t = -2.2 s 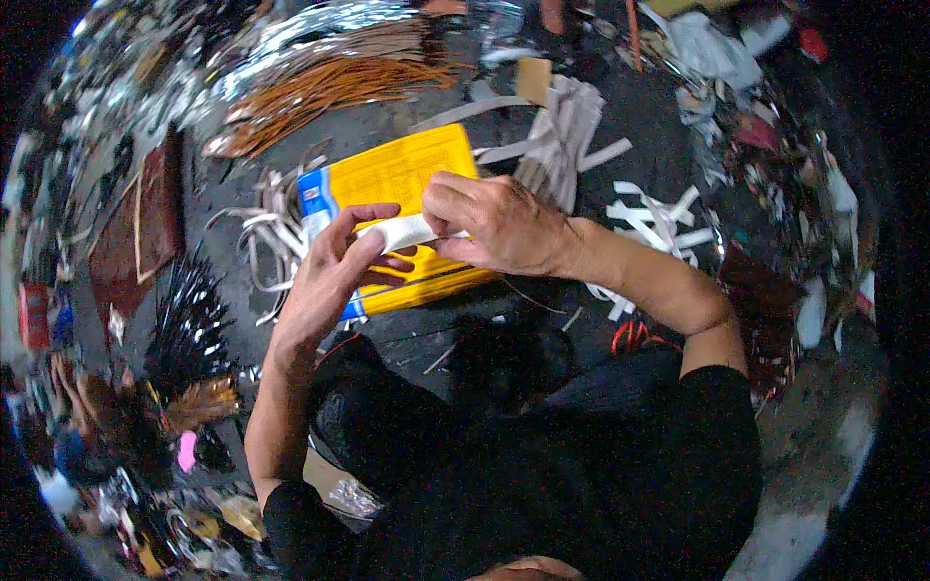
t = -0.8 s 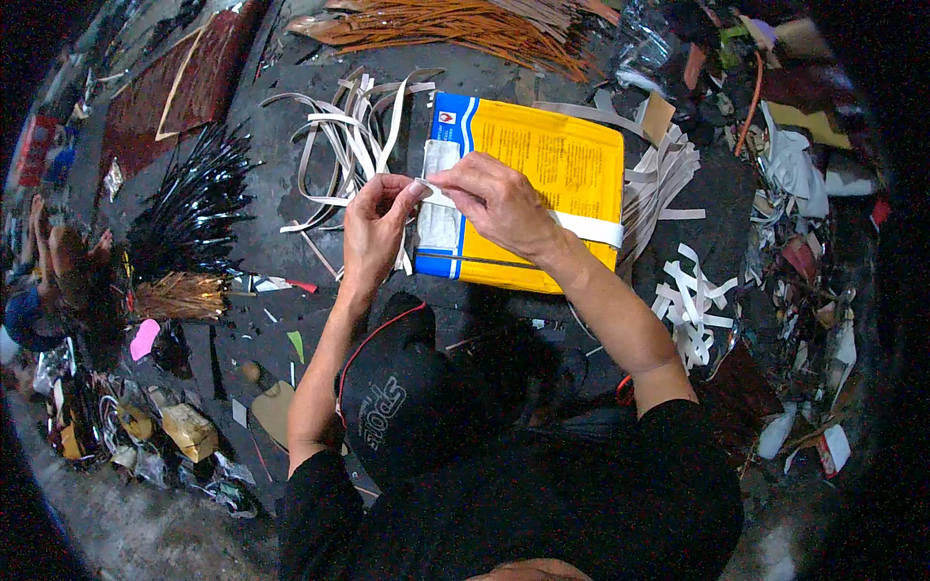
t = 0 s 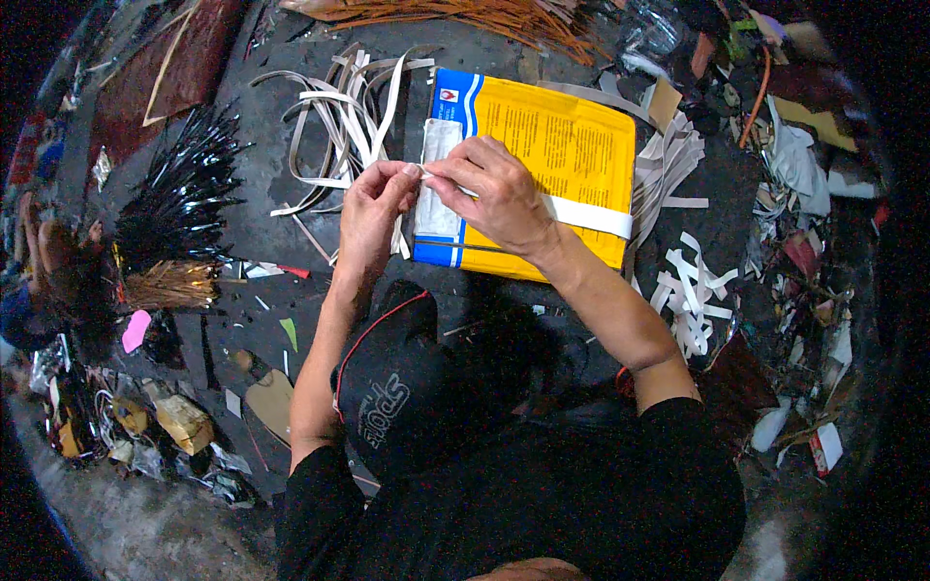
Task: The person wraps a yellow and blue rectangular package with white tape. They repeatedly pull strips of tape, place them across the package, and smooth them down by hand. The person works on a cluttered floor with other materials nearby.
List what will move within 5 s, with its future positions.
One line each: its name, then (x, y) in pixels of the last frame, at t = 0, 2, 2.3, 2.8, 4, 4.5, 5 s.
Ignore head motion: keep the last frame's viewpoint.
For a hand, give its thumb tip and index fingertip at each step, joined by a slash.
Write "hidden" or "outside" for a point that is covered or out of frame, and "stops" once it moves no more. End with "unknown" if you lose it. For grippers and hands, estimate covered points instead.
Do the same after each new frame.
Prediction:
white tape strip: (558, 209) (474, 199) (469, 189) (464, 190) (416, 176) (387, 172) (371, 174)
left hand: (411, 168)/(416, 174) (382, 172)/(384, 180) (353, 164)/(367, 171) (402, 169)/(405, 184) (395, 170)/(399, 182) (408, 170)/(415, 186) (392, 172)/(397, 185)

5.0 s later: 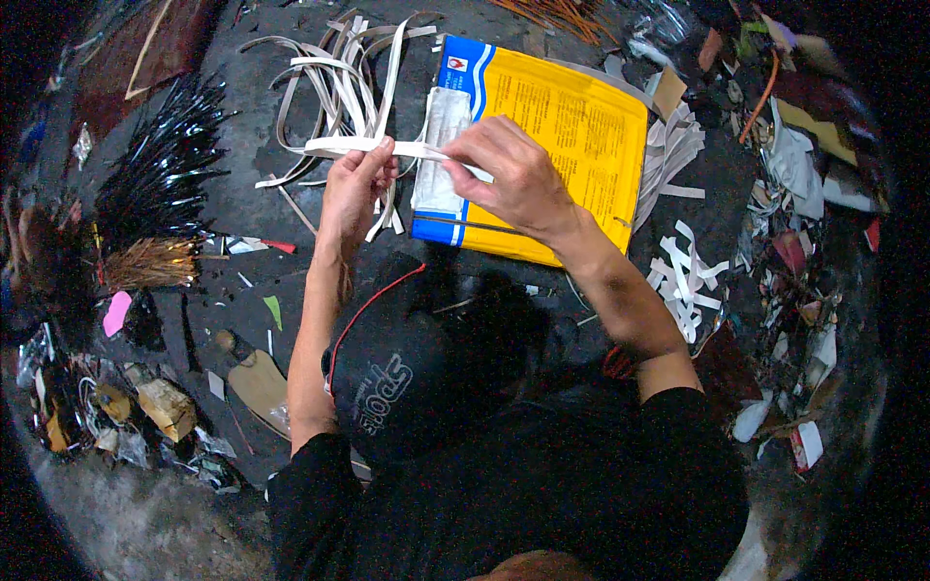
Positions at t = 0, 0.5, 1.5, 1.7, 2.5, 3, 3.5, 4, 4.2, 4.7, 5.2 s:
white tape strip: (366, 144) (362, 144) (346, 141) (346, 142) (339, 49) hidden hidden hidden hidden hidden hidden
white tape strip: hidden hidden hidden hidden hidden hidden (648, 266) (591, 248) (609, 251) (703, 280) (647, 208)
left hand: (387, 143)/(392, 156) (413, 141)/(418, 159) (424, 140)/(415, 149) (423, 140)/(415, 149) (330, 10)/outside (326, 170)/(328, 157) (330, 170)/(335, 154) (352, 144)/(354, 126) (366, 121)/(372, 102) (502, 124)/(506, 90) (571, 186)/(600, 180)
right hand: (452, 167)/(454, 153) (447, 163)/(449, 151) (460, 172)/(464, 161) (454, 190)/(453, 170) (557, 139)/(554, 103) (696, 226)/(696, 221) (652, 270)/(658, 268) (595, 287)/(606, 282) (610, 275)/(617, 276) (699, 234)/(686, 217) (647, 249)/(664, 198)

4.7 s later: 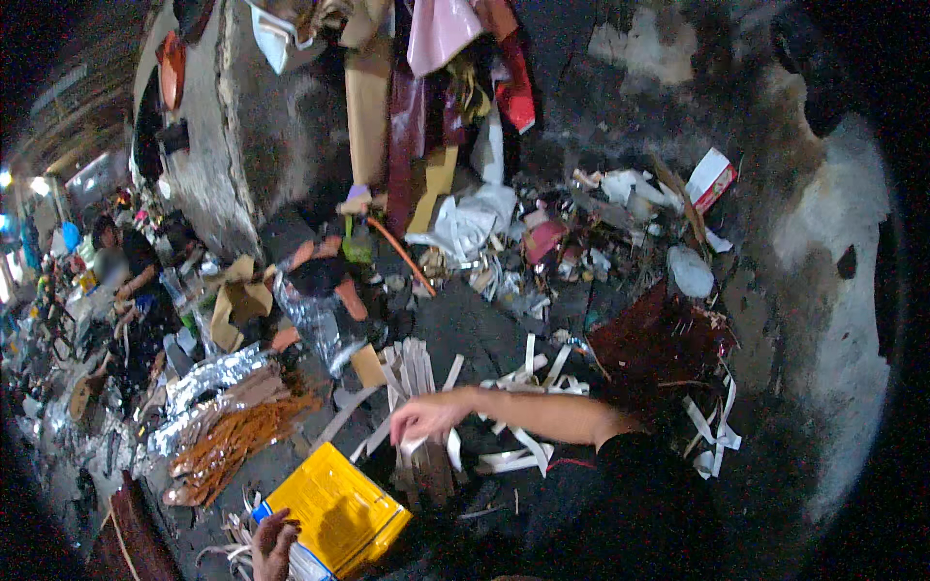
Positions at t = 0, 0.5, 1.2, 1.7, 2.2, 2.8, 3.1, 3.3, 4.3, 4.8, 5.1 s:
white tape strip: (450, 440) (361, 488) (351, 523) (344, 517) (346, 518) (342, 524) (344, 521) (345, 521) (317, 551) (320, 550) (311, 554)
left hand: (290, 533)/(282, 516) (328, 526)/(334, 509) (302, 567)/(302, 567) (287, 563)/(291, 564) (286, 563)/(294, 564) (288, 564)/(295, 564) (289, 565)/(298, 565) (288, 566)/(296, 566) (288, 567)/(297, 569) (280, 580)/(290, 578) (288, 565)/(300, 569)
right hand: (403, 445)/(395, 447) (381, 501)/(356, 476) (403, 447)/(410, 444) (293, 556)/(284, 551) (303, 557)/(294, 556) (299, 563)/(293, 557) stops

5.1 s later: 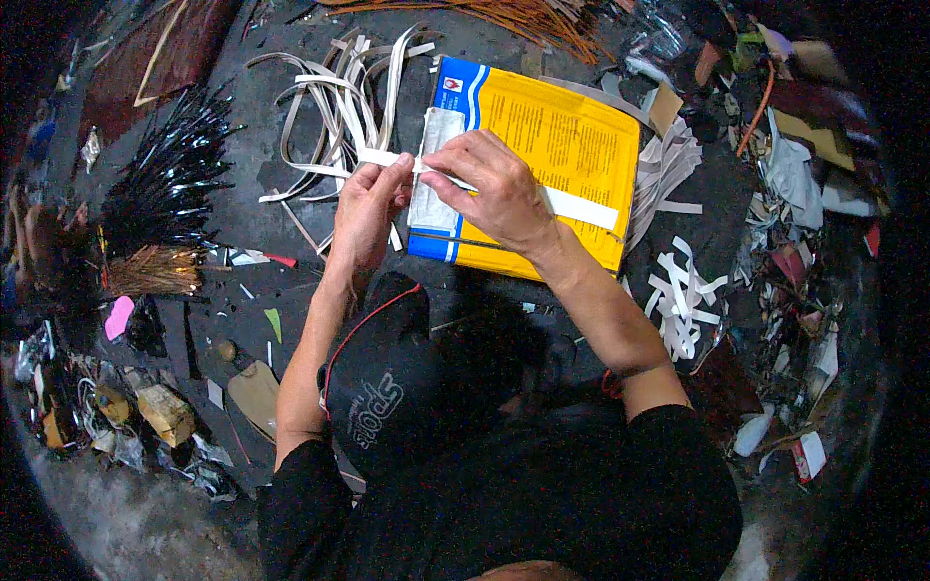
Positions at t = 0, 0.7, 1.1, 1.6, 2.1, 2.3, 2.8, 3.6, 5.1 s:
white tape strip: (459, 182) (411, 161) (391, 167) (366, 157) (356, 163) (350, 164) (340, 158) (340, 6) hidden
left hand: (404, 159)/(407, 175) (384, 152)/(399, 164) (389, 162)/(393, 173) (392, 153)/(405, 167) (393, 160)/(398, 174) (376, 161)/(383, 175) (419, 160)/(414, 164) (326, 45)/(340, 27) (476, 214)/(479, 208)
right hand: (434, 179)/(437, 165) (434, 178)/(440, 167) (439, 186)/(444, 171) (431, 176)/(432, 162) (439, 181)/(444, 170) (442, 183)/(439, 169) (450, 182)/(452, 170) (667, 130)/(661, 117) (637, 246)/(638, 233)

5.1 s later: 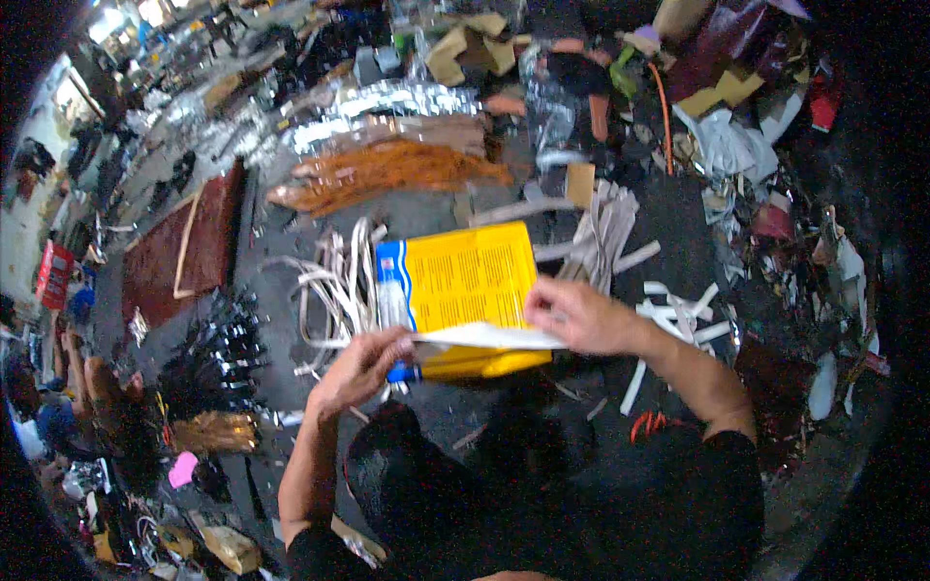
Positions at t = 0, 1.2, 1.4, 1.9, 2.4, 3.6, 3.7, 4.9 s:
white tape strip: (468, 337) (487, 316) (459, 322) (491, 319) (487, 318) (496, 328) (497, 328) (434, 333)
left hand: (411, 344)/(417, 341) (378, 332)/(375, 339) (376, 331)/(377, 333) (381, 326)/(383, 327) (380, 320)/(384, 328) (372, 331)/(377, 335) (372, 331)/(377, 335) (365, 330)/(370, 335)
right hand: (533, 319)/(535, 310) (592, 288)/(596, 284) (485, 294)/(490, 291) (404, 323)/(398, 312) (408, 333)/(395, 322) (405, 338)/(401, 328) stops

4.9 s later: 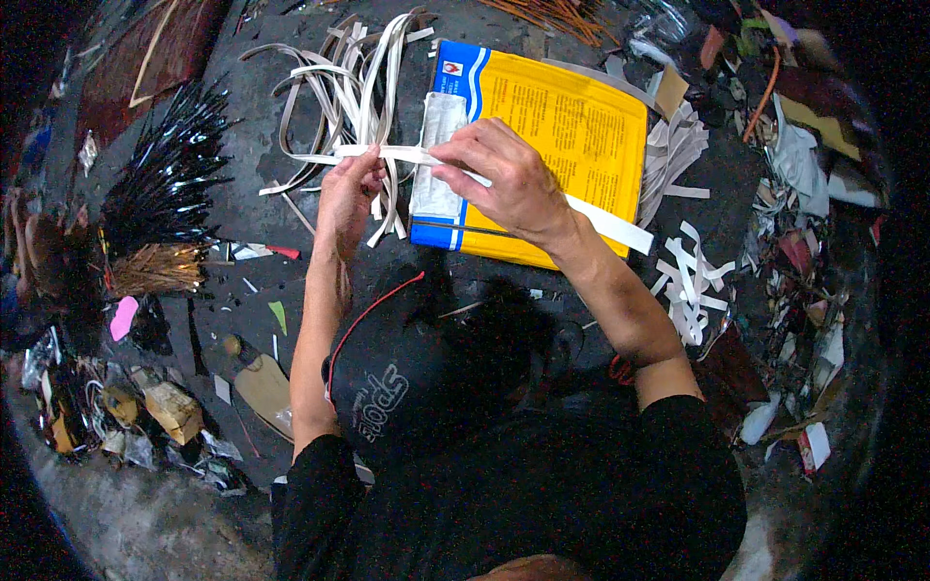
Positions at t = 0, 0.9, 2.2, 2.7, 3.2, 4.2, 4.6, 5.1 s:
white tape strip: (480, 179) (447, 166) (386, 153) (369, 155) (351, 153) (338, 154) (323, 94) hidden
left hand: (373, 148)/(378, 155) (382, 150)/(386, 160) (404, 152)/(410, 166) (381, 153)/(387, 164) (352, 148)/(360, 157) (416, 150)/(409, 149) (303, 69)/(313, 45) (292, 174)/(297, 153)
right hand: (443, 173)/(442, 156) (446, 177)/(448, 161) (441, 174)/(446, 160) (444, 172)/(444, 160) (437, 169)/(437, 159) (446, 190)/(438, 158) (602, 130)/(595, 99) (691, 281)/(692, 279)

